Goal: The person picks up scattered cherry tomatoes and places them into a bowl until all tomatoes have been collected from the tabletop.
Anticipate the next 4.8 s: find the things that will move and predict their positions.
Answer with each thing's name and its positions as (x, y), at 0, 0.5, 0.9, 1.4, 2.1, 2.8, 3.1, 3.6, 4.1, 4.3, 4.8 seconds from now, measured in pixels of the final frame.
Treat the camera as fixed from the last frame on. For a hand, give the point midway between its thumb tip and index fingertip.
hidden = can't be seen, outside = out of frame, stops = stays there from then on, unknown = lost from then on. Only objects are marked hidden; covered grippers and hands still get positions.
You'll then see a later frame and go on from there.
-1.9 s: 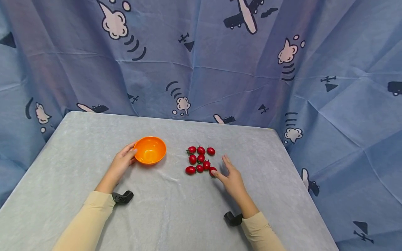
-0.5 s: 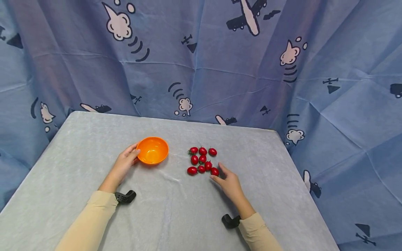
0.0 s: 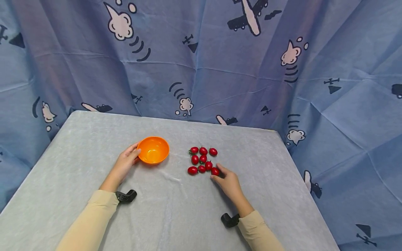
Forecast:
red cherry tomato: (215, 172) (215, 172) (215, 172) (215, 171) (216, 167) (208, 161) (202, 159) (191, 155) (183, 151) (180, 149) (174, 148)
right hand: (221, 169) (220, 170) (220, 170) (220, 169) (221, 166) (213, 159) (207, 156) (197, 153) (189, 150) (185, 148) (179, 147)

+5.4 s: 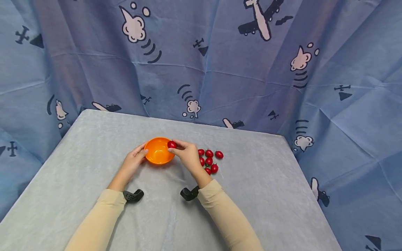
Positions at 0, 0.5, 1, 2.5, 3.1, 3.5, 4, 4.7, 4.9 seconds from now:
red cherry tomato: (171, 145) (166, 143) (161, 146) (154, 154) (153, 154) (153, 154) (153, 154) (160, 152) (160, 152)
right hand: (177, 144) (171, 143) (166, 145) (159, 154) (159, 154) (159, 154) (159, 153) (164, 149) (167, 150)

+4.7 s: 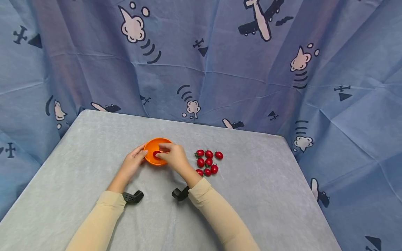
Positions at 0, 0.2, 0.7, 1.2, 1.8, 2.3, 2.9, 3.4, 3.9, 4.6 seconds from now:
right hand: (164, 150) (166, 150) (177, 155) (199, 157) (215, 154) (221, 153) (227, 152) (228, 152) (227, 153) (225, 153)

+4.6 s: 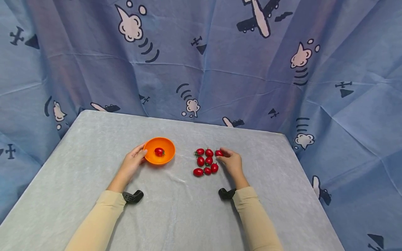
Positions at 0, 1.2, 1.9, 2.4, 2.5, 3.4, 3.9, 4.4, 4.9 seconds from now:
red cherry tomato: (219, 154) (215, 149) (207, 149) (200, 150) (198, 150) (184, 147) (179, 147) (172, 146) (165, 147)
right hand: (225, 152) (222, 148) (214, 148) (206, 149) (205, 148) (191, 146) (185, 146) (178, 145) (171, 146)

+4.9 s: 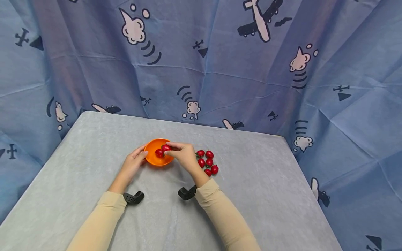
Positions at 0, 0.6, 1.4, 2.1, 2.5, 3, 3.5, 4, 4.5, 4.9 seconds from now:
red cherry tomato: (166, 149) (160, 151) (156, 156) (155, 158) (154, 159) (154, 159) (158, 160) stops
right hand: (172, 147) (167, 150) (163, 154) (161, 157) (161, 158) (161, 158) (162, 156) (169, 153) (180, 153) (192, 156)

